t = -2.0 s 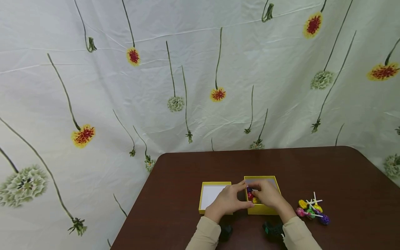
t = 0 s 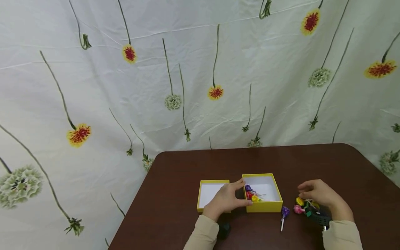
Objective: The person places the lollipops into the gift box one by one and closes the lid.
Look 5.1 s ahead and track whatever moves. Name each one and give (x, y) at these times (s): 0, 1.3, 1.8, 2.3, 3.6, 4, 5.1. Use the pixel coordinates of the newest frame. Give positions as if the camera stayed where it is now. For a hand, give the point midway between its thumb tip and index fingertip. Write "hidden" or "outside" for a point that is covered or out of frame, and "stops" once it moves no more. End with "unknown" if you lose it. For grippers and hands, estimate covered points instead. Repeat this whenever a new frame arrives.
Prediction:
yellow lollipop: (300, 201) (295, 189) (290, 182) (282, 174) (250, 185) stops
right hand: (290, 191) (285, 186) (280, 179) (271, 173) (241, 183) stops

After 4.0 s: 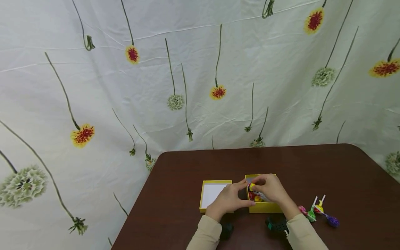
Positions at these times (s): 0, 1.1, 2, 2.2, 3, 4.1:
right hand: (243, 185) (243, 187) (250, 180) (261, 175) (276, 193) (289, 204)

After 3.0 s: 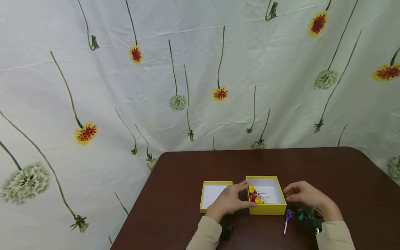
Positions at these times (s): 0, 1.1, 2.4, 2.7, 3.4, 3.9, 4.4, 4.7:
purple lollipop: (289, 215) (289, 215) (291, 212) (297, 208) (297, 187) (291, 177) (278, 176) (268, 179)
right hand: (277, 195) (289, 206) (280, 213) (284, 207) (283, 187) (279, 177) (268, 175) (257, 179)

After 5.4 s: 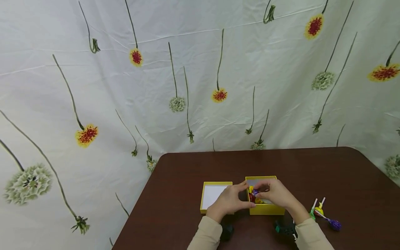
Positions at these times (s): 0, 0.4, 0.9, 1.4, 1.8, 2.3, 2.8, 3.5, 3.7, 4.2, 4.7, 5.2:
pink lollipop: (294, 209) (294, 209) (294, 209) (294, 209) (294, 209) (294, 209) (295, 208) (295, 204) (294, 201) (294, 191) (290, 180) (282, 179)
right hand: (246, 192) (245, 197) (245, 198) (249, 190) (270, 180) (282, 194) (282, 204) (284, 205) (284, 201) (282, 191) (278, 178) (270, 176)

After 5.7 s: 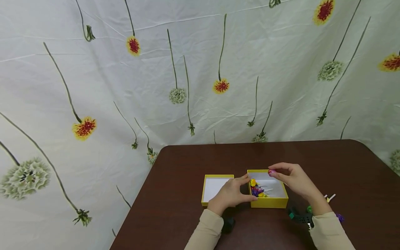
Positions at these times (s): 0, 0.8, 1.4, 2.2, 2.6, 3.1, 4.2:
pink lollipop: (273, 173) (254, 184) stops
right hand: (260, 171) (243, 183) (245, 185) (258, 176) (280, 174) (310, 180) (312, 201)

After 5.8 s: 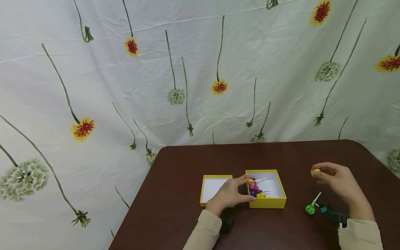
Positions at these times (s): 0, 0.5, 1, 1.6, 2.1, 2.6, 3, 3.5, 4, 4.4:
yellow and red lollipop: (316, 171) (296, 171) (281, 171) (268, 179) (257, 189) (254, 192) (254, 193) stops
right hand: (302, 169) (285, 168) (271, 171) (257, 178) (248, 189) (245, 192) (245, 193) (245, 192) (259, 183) (274, 183)

